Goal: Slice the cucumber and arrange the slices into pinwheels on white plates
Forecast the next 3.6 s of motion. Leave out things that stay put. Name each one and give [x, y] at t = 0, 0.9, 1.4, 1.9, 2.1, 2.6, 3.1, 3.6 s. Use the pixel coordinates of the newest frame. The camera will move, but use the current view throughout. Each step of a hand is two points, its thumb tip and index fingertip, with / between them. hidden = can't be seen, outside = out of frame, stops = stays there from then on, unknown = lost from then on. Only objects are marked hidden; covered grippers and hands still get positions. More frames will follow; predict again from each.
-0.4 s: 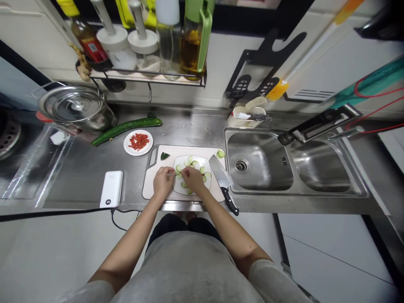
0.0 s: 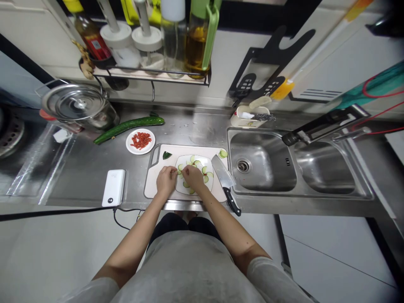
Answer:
white plate with cucumber pinwheels: [196, 172] [196, 172] [196, 172] [196, 172] [196, 172] [200, 181] [211, 198] [211, 203]
small red chili piece: [177, 170] [181, 170] [181, 169] [182, 172] [182, 172] [183, 172] [184, 185] [184, 189]
left hand: [176, 172]/[177, 171] [179, 170]/[179, 168] [178, 169]/[177, 168] [169, 176]/[167, 173] [176, 184]/[172, 178] [180, 188]/[177, 180] [179, 207]/[176, 194] [178, 211]/[174, 198]
right hand: [184, 170]/[184, 173] [186, 170]/[186, 171] [185, 170]/[186, 171] [220, 176]/[219, 176] [216, 189]/[215, 185] [212, 188]/[213, 184] [224, 204]/[225, 200] [224, 209]/[226, 204]

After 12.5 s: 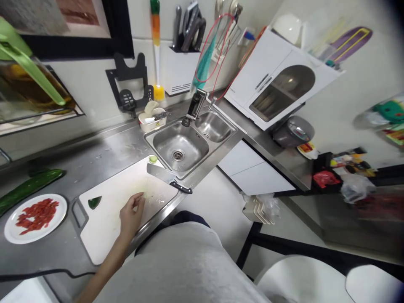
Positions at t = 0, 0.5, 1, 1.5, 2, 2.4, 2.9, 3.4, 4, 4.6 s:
empty white square plate: hidden hidden [223, 171] [134, 152] [122, 152] [122, 153] [121, 154] stops
dark green tapered cucumber end: [95, 202] [95, 202] [95, 202] [95, 202] [95, 202] [95, 202] [95, 202] [95, 202] [93, 200] [135, 201]
left hand: [143, 199]/[141, 194] [145, 198]/[143, 193] [142, 208]/[140, 203] [124, 229]/[122, 224] [125, 232]/[122, 230] [126, 229]/[122, 227] [126, 220]/[124, 217] [104, 201]/[100, 198] [99, 199]/[90, 197] [137, 203]/[134, 197]

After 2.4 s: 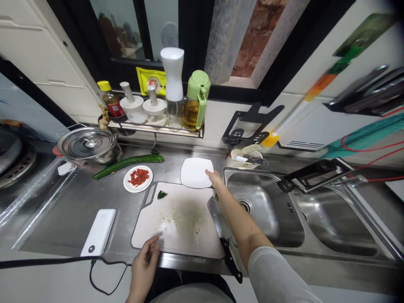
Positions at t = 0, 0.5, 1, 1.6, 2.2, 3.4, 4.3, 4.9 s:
black-handled kitchen knife: [221, 228] [221, 228] [221, 228] [218, 225] [215, 226] [204, 223] [205, 221] [188, 224]
dark green tapered cucumber end: [162, 194] [162, 194] [162, 194] [159, 194] [179, 223] [182, 225] stops
left hand: [159, 245]/[157, 238] [164, 238]/[164, 230] [164, 204]/[164, 198] [162, 197]/[160, 190] [180, 228]/[181, 220] [180, 222]/[181, 223] [179, 228]/[183, 223] [180, 230]/[184, 225]
right hand: [205, 170]/[207, 169] [204, 172]/[210, 172] [206, 176]/[213, 175] [220, 251]/[225, 244] [221, 253]/[220, 242] [210, 239]/[211, 238] [211, 235]/[213, 234] [197, 241]/[198, 236]

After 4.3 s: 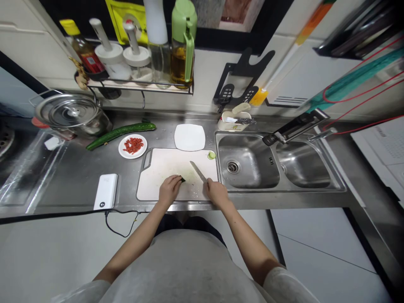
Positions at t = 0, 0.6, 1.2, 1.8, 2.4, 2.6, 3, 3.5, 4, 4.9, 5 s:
black-handled kitchen knife: [201, 175] [187, 177] [186, 179] [185, 179] [186, 180] [185, 179] [184, 177] [183, 177] [183, 177] [186, 178] [186, 176]
right hand: [207, 184]/[209, 184] [196, 188]/[196, 186] [196, 191]/[195, 189] [196, 191]/[194, 189] [196, 193]/[194, 191] [196, 193]/[193, 190] [195, 191]/[192, 189] [195, 190]/[191, 188] [194, 189]/[191, 188] [195, 189]/[195, 187] [197, 187]/[196, 185]

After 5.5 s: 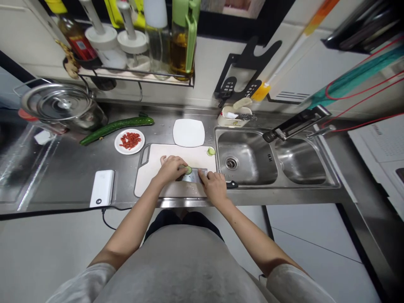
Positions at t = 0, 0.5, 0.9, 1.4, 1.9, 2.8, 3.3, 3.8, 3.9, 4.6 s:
black-handled kitchen knife: [198, 175] [202, 176] [201, 172] [187, 176] stops
thin round cucumber slice: [189, 170] [182, 159] stops
left hand: [188, 167]/[187, 165] [180, 157]/[180, 159] [169, 163]/[172, 160] [179, 180]/[182, 176] [179, 181]/[182, 177] [178, 181]/[182, 177] [179, 181]/[182, 178] [179, 181]/[182, 177] [179, 181]/[183, 177] [178, 180]/[178, 176]
right hand: [204, 178]/[199, 170] [214, 185]/[212, 176] [208, 184]/[208, 183] [196, 188]/[197, 187] [196, 189]/[196, 189] [197, 191]/[195, 190] [197, 190]/[194, 189] [196, 189]/[193, 188] [196, 189]/[193, 188] [199, 185]/[195, 181]

